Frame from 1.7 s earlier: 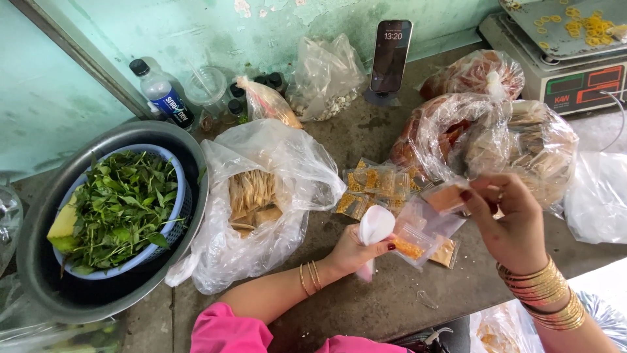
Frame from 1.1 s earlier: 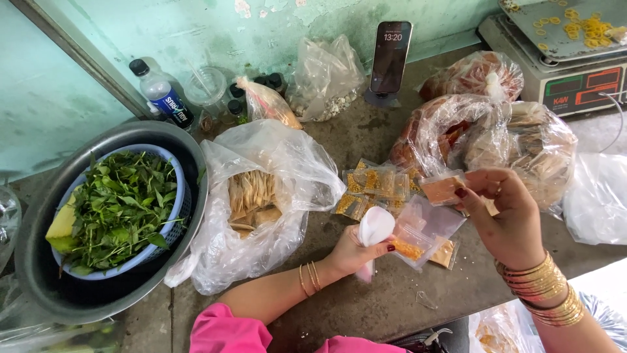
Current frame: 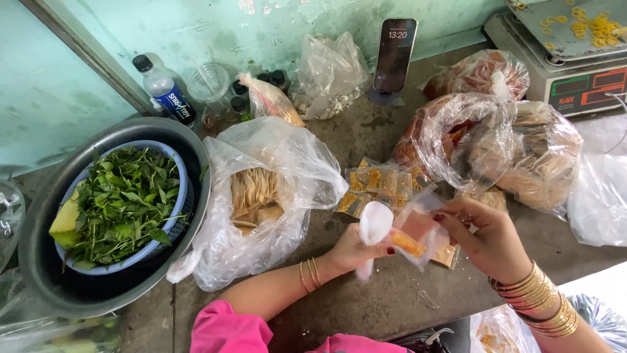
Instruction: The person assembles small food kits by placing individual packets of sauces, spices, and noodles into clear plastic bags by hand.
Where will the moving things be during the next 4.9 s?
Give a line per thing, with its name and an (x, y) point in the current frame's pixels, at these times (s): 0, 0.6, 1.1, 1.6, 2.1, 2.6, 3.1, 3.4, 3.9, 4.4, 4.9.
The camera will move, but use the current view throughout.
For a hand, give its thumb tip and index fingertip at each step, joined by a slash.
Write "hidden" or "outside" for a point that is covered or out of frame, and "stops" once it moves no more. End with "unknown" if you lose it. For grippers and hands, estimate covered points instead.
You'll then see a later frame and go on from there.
stack of small clear plastic bags: (373, 227) (365, 220) (365, 218) (367, 222) (369, 225) (366, 223) (367, 222) (365, 222) (367, 231) (374, 238) (392, 243)
small clear plastic bag: (418, 232) (413, 217) (414, 213) (418, 218) (427, 227) (419, 236) (415, 238) (411, 237) (523, 288) outside hidden
tan powder packet: (419, 226) (405, 230) (403, 228) (405, 232) (406, 237) (404, 236) (404, 235) hidden hidden hidden hidden
red sauce packet: hidden hidden hidden (463, 178) (450, 205) (425, 229) (425, 228) (414, 237) (522, 291) outside hidden
left hand: (392, 251)/(397, 235) (388, 238)/(390, 230) (390, 235)/(389, 229) (389, 240)/(393, 232) (391, 246)/(393, 240) (390, 243)/(391, 237) (390, 241)/(388, 241) (390, 238)/(385, 241) (374, 233)/(392, 233) (388, 253)/(389, 239) (410, 265)/(407, 257)
right hand: (441, 220)/(438, 217) (444, 157)/(445, 153) (435, 166)/(434, 161) (491, 169)/(491, 167) (454, 199)/(450, 195) (437, 218)/(432, 211) (436, 226)/(444, 214) (430, 226)/(430, 210) (552, 303)/(535, 286) outside (550, 330)/(551, 323)

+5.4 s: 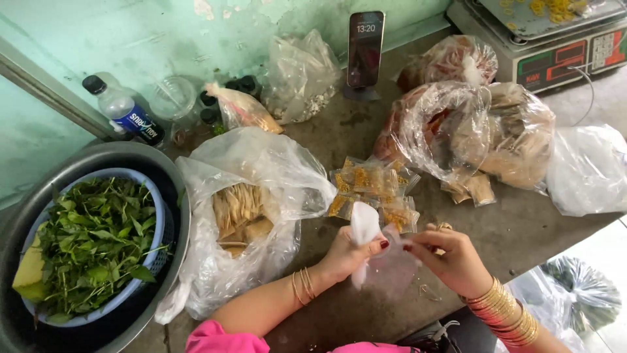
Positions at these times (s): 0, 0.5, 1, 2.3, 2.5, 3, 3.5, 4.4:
stack of small clear plastic bags: (363, 229) (359, 223) (358, 223) (351, 223) (354, 224) (360, 228) stops
small clear plastic bag: (394, 265) (389, 253) (389, 254) (388, 250) (387, 256) (403, 232) stops
yellow spice packet: hidden (404, 201) (415, 223) (414, 225) (393, 239) (396, 241) stops
tan powder packet: (433, 239) (433, 239) (433, 239) (433, 239) (433, 239) (433, 239) (446, 228) (430, 186)
left hand: (388, 242)/(384, 241) (381, 238)/(377, 237) (378, 237)/(377, 237) (373, 233)/(375, 235) (376, 239)/(380, 235) (382, 247)/(385, 238) stops
right hand: (409, 243)/(407, 244) (420, 206)/(420, 200) (432, 212)/(423, 203) (426, 210)/(423, 202) (403, 229)/(398, 221) (438, 219)/(431, 207) (439, 229)/(447, 228) (451, 194)/(444, 191)

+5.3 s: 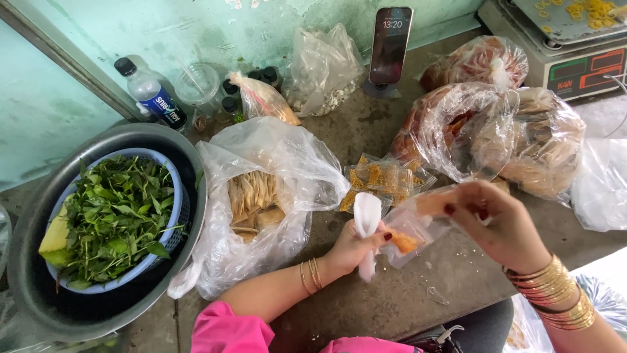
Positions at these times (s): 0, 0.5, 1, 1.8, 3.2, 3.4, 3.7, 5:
stack of small clear plastic bags: (366, 221) (366, 220) (367, 222) (372, 222) (375, 224) (376, 225) (373, 224) (379, 232)
small clear plastic bag: (413, 230) (413, 227) (417, 226) (421, 224) (424, 219) (421, 221) (419, 225) hidden
tan powder packet: (435, 203) (450, 201) (431, 210) (408, 240) (412, 232) (412, 233) (409, 237) hidden
red sauce packet: hidden hidden hidden hidden (450, 185) (430, 205) (419, 221) hidden
left hand: (390, 236)/(382, 239) (390, 235)/(384, 235) (391, 238)/(387, 236) (394, 243)/(394, 238) (397, 238)/(397, 231) stops
right hand: (453, 211)/(454, 204) (467, 207)/(472, 199) (450, 213)/(448, 204) (462, 145)/(452, 139) (460, 183)/(464, 179) (446, 197)/(445, 195) (437, 217)/(427, 210) outside

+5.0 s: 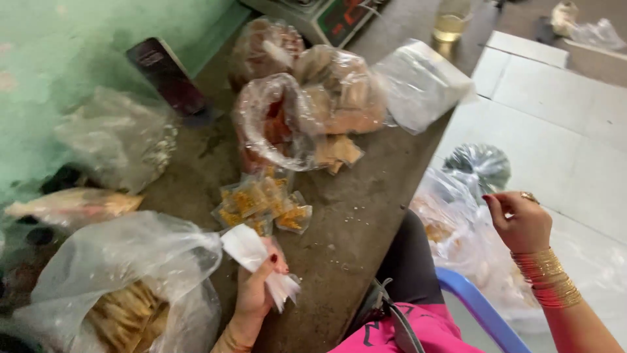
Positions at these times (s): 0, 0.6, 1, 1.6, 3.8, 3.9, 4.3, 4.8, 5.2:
stack of small clear plastic bags: (255, 257) (248, 257) (247, 257) (251, 254) (250, 256) (250, 256) (241, 258) (258, 260) (257, 254)
large clear bag for red sauce packets: hidden (264, 137) (226, 119) (234, 112) hidden hidden hidden hidden (499, 63)
pile of red sauce packets: hidden (261, 147) (236, 128) (249, 114) (250, 138) stops
small clear plastic bag: hidden hidden hidden hidden hidden hidden (286, 276) (296, 265) (298, 262)
left hand: (274, 258)/(271, 243) (273, 255)/(267, 246) (273, 256)/(266, 249) (277, 255)/(269, 249) (273, 256)/(270, 253) (275, 255)/(270, 253) (267, 259)/(268, 257) (278, 258)/(280, 263) (279, 252)/(282, 254)
right hand: (485, 203)/(488, 206) (226, 112)/(230, 113) (247, 107)/(261, 117) (223, 39)/(244, 60) unknown

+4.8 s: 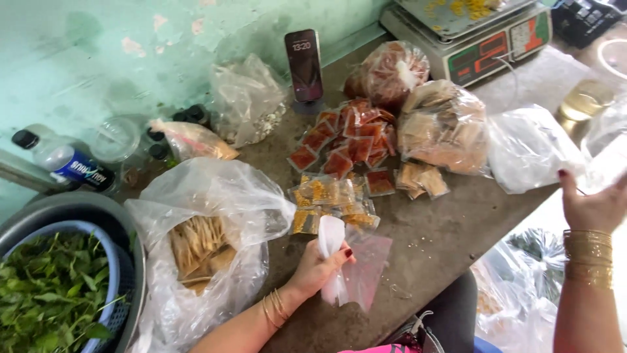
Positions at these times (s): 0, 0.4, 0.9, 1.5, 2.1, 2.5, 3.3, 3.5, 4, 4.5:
large clear bag for red sauce packets: hidden outside (562, 255) hidden hidden hidden hidden hidden hidden hidden
red sauce packet: (379, 182) (379, 182) (379, 182) (379, 182) (379, 182) (379, 182) (376, 183) (370, 170) (328, 192) (364, 214)

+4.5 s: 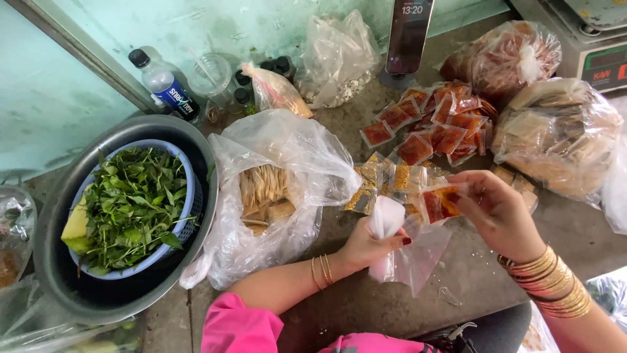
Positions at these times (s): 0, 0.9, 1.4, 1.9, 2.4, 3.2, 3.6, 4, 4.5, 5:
stack of small clear plastic bags: (386, 223) (383, 222) (382, 222) (381, 220) (386, 222) (380, 219) (371, 218) (385, 224) (386, 222) (380, 216)
small clear plastic bag: (419, 256) (415, 256) (409, 270) (408, 265) (403, 268) (439, 239) outside outside hidden hidden
red sauce packet: (441, 204) (440, 210) (416, 222) (429, 222) (421, 244) (435, 248) (599, 338) hidden hidden hidden
left hand: (408, 240)/(406, 240) (406, 241)/(406, 238) (410, 240)/(400, 240) (402, 242)/(401, 235) (402, 245)/(403, 238) (398, 233)/(408, 226) (380, 224)/(394, 216) (400, 234)/(399, 221) (404, 241)/(403, 224) (407, 230)/(405, 228)
right hand: (459, 197)/(452, 181) (457, 208)/(451, 199) (433, 213)/(426, 213) (443, 213)/(432, 203) (432, 229)/(418, 224) (455, 251)/(453, 250) outside outside (591, 310)/(591, 308) (428, 229)/(424, 230)

